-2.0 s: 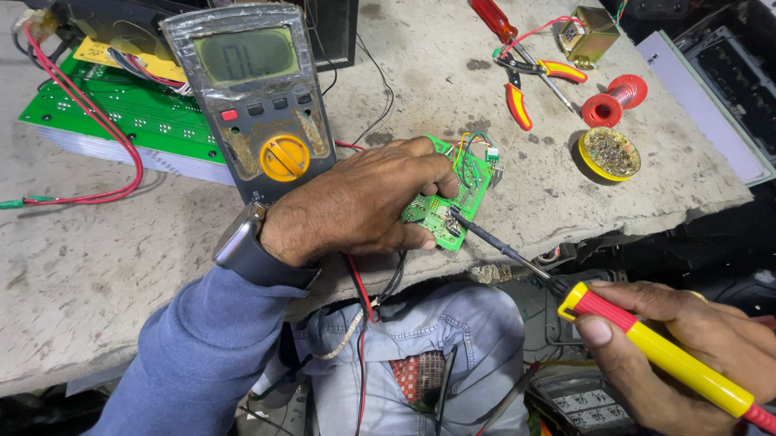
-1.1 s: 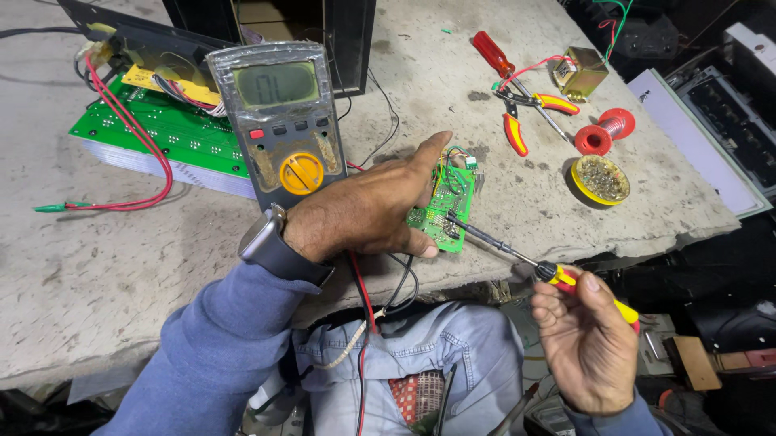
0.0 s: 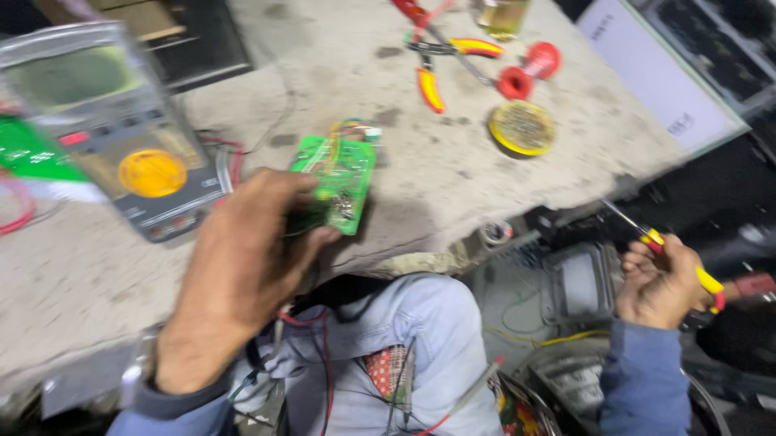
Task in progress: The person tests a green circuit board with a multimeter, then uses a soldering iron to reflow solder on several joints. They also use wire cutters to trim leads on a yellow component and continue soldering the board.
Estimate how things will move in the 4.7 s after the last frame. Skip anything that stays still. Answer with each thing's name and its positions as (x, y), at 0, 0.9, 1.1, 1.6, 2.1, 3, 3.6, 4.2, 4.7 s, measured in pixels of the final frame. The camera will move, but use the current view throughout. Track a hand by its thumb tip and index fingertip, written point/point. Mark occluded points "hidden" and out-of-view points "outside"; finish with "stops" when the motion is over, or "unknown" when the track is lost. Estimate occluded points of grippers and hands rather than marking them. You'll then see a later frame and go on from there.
small green circuit board with yellow component side: (333, 182) (311, 163) (314, 186) hidden hidden (322, 199) stops
yellow and red soldering iron: (661, 246) (596, 238) stops
gray multimeter probe with red tip and lead: (474, 389) (474, 389) (474, 389) (469, 385) (434, 393) (444, 407) (460, 381) (392, 253) (380, 262)
gray multimeter probe with black tip and lead: (409, 378) (409, 378) (409, 378) (409, 378) (409, 378) (431, 374) (157, 256) (285, 236) (295, 248)
left hand: (338, 233)/(313, 179) (333, 219)/(300, 203) (327, 235)/(313, 229) (313, 256)/(310, 262) (301, 253)/(298, 254) (394, 390)/(401, 322) (172, 282)/(151, 242) (290, 232)/(291, 211) (302, 241)/(297, 219)
right hand: (675, 242)/(661, 241) (463, 344)/(472, 329) (479, 358)/(486, 339) (491, 378)/(484, 351) (474, 389)/(463, 374) (423, 392)/(431, 377) (485, 304)/(473, 270) (412, 232)/(414, 218) (408, 238)/(412, 230)

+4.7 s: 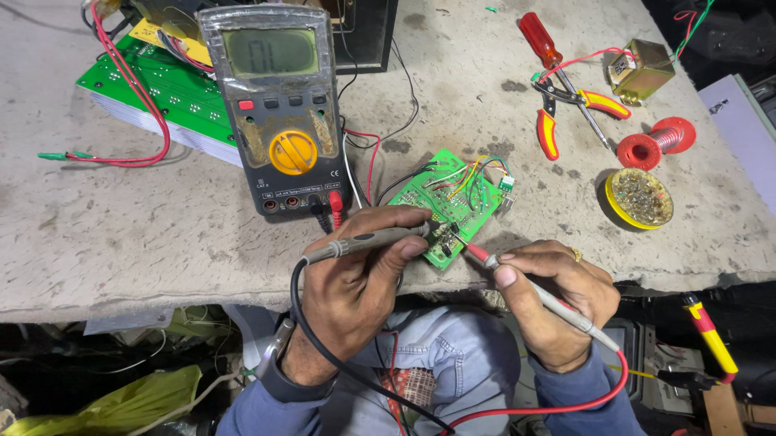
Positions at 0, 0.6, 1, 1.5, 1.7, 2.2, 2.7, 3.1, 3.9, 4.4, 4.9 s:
gray multimeter probe with black tip and lead: (367, 241) (381, 237) (388, 241) (398, 252) (398, 249) (402, 248) (402, 242) (381, 241) (370, 245) (369, 248) (361, 231)
left hand: (416, 243)/(417, 219) (426, 245)/(425, 234) (433, 247)/(426, 227) (434, 250)/(426, 228) (432, 249)/(423, 225) (432, 253)/(427, 230) (433, 253)/(430, 235) (426, 247)/(422, 226) (423, 249)/(421, 233) (424, 249)/(422, 235) (412, 238)/(416, 227)

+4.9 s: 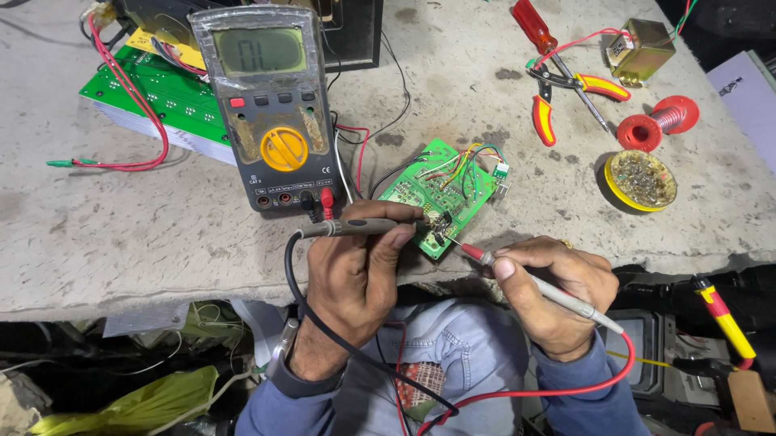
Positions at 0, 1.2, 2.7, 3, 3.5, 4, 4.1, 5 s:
yellow and red soldering iron: (718, 309) (718, 309) (718, 309) (718, 309) (718, 309) (718, 309) (727, 299) outside
gray multimeter probe with red tip and lead: (543, 287) (542, 290) (561, 285) (540, 386) hidden hidden hidden hidden
gray multimeter probe with black tip and lead: (361, 226) (354, 200) (368, 194) (356, 204) (415, 306) (462, 389) stops
left hand: (403, 228)/(407, 218) (399, 210)/(393, 207) (394, 202)/(389, 199) (387, 202)/(393, 200) (497, 413)/(508, 395) (438, 260)/(437, 231) (435, 265)/(439, 237) (443, 261)/(392, 159)
right hand: (503, 260)/(508, 257) (501, 261)/(506, 259) (538, 265)/(530, 253) (537, 377)/(539, 356) (571, 379)/(558, 368) (760, 343)/(705, 321) (758, 332)/(716, 314) outside

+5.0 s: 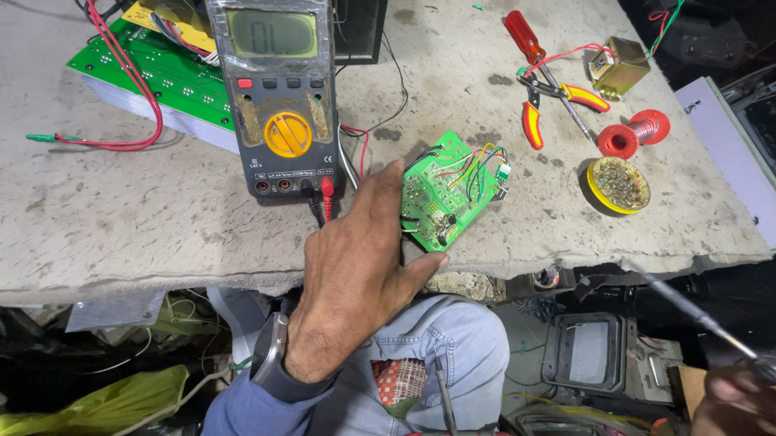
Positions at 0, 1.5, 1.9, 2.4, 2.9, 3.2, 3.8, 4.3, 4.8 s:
yellow and red soldering iron: (754, 361) (495, 242) (469, 224) (472, 238) (473, 234) (468, 228) (479, 218) (460, 202) (553, 223)
left hand: (439, 263)/(393, 159) (452, 254)/(412, 154) (455, 253)/(411, 156) (455, 255)/(409, 157) (456, 254)/(409, 156) (456, 254)/(409, 156) (457, 253)/(408, 157) (452, 254)/(405, 161) (446, 254)/(408, 155)
right hand: (774, 382)/(753, 366) (601, 314)/(607, 297) (596, 313)/(610, 301) (590, 319)/(605, 300) (589, 317)/(605, 296) (588, 321)/(609, 304) (590, 311)/(618, 278) (597, 289)/(614, 264) (613, 301)/(619, 283)

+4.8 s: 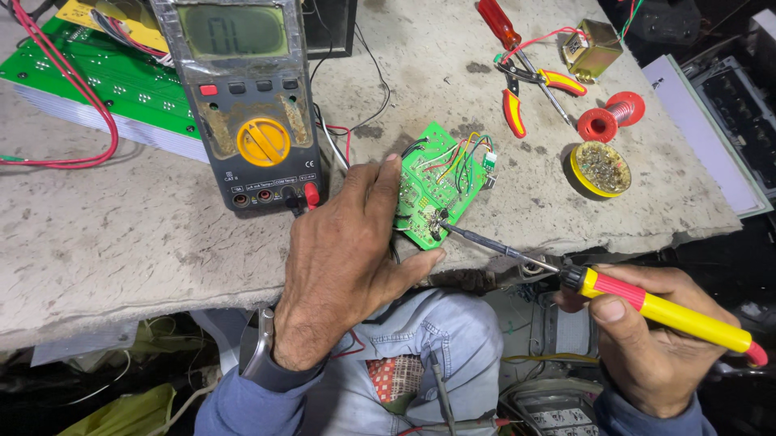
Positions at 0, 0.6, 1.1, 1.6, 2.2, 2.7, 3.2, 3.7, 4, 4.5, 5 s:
small green circuit board with yellow component side: (438, 185) (437, 183) (436, 184) (433, 184) (432, 186) (434, 186) (473, 196) (474, 167) (475, 206) (470, 206) (452, 189)
yellow and red soldering iron: (612, 288) (602, 256) (604, 249) (603, 267) (593, 267) (567, 166) (770, 269) (722, 293) (710, 294) (697, 295) (639, 290)
left hand: (435, 260)/(389, 158) (435, 259)/(386, 158) (436, 256)/(383, 158) (436, 253)/(381, 158) (436, 255)/(380, 160) (432, 262)/(383, 162) (480, 223)/(408, 200) (448, 173)/(405, 194) (466, 259)/(409, 144) (457, 269)/(411, 116) (444, 248)/(397, 119)
right hand: (606, 299)/(609, 279) (616, 260)/(595, 255) (615, 248)/(593, 247) (588, 277)/(597, 257) (576, 298)/(584, 251) (534, 205)/(560, 194) outside/(757, 280) (742, 312)/(719, 303) (732, 312)/(707, 300) (705, 312)/(687, 299) (646, 304)/(634, 291)

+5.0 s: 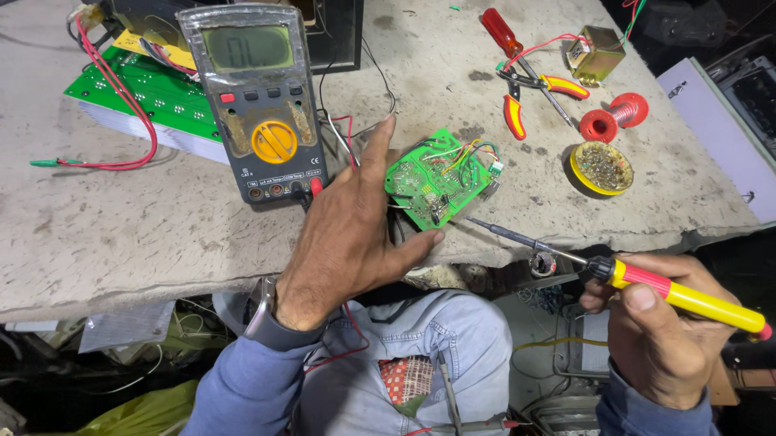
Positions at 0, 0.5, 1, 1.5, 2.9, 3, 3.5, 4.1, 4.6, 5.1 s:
small green circuit board with yellow component side: (438, 178) (456, 149) (433, 153) (422, 141) (423, 139) (425, 141) (425, 142) (428, 141) (439, 141) (438, 145)
yellow and red soldering iron: (638, 279) outside (686, 288) hidden hidden hidden hidden hidden hidden (658, 262)
red and yellow wire cutters: (526, 93) (526, 93) (526, 93) (526, 93) (584, 193) (555, 219) (482, 189) (482, 187) (497, 181) (505, 161)
left hand: (435, 236)/(381, 115) (424, 155)/(394, 168) (396, 154)/(394, 134) (369, 165)/(387, 112) (383, 177)/(398, 121) (387, 180)/(401, 121) (390, 179)/(403, 123) (409, 177)/(407, 123) (424, 186)/(412, 118) (423, 188)/(412, 116)
right hand: (644, 292)/(635, 280) outside (696, 285)/(675, 283) (608, 181)/(644, 154) (587, 264)/(552, 165) (539, 265)/(532, 183) (481, 236)/(480, 157) (488, 232)/(482, 153) (512, 232)/(500, 150) (522, 207)/(516, 122)

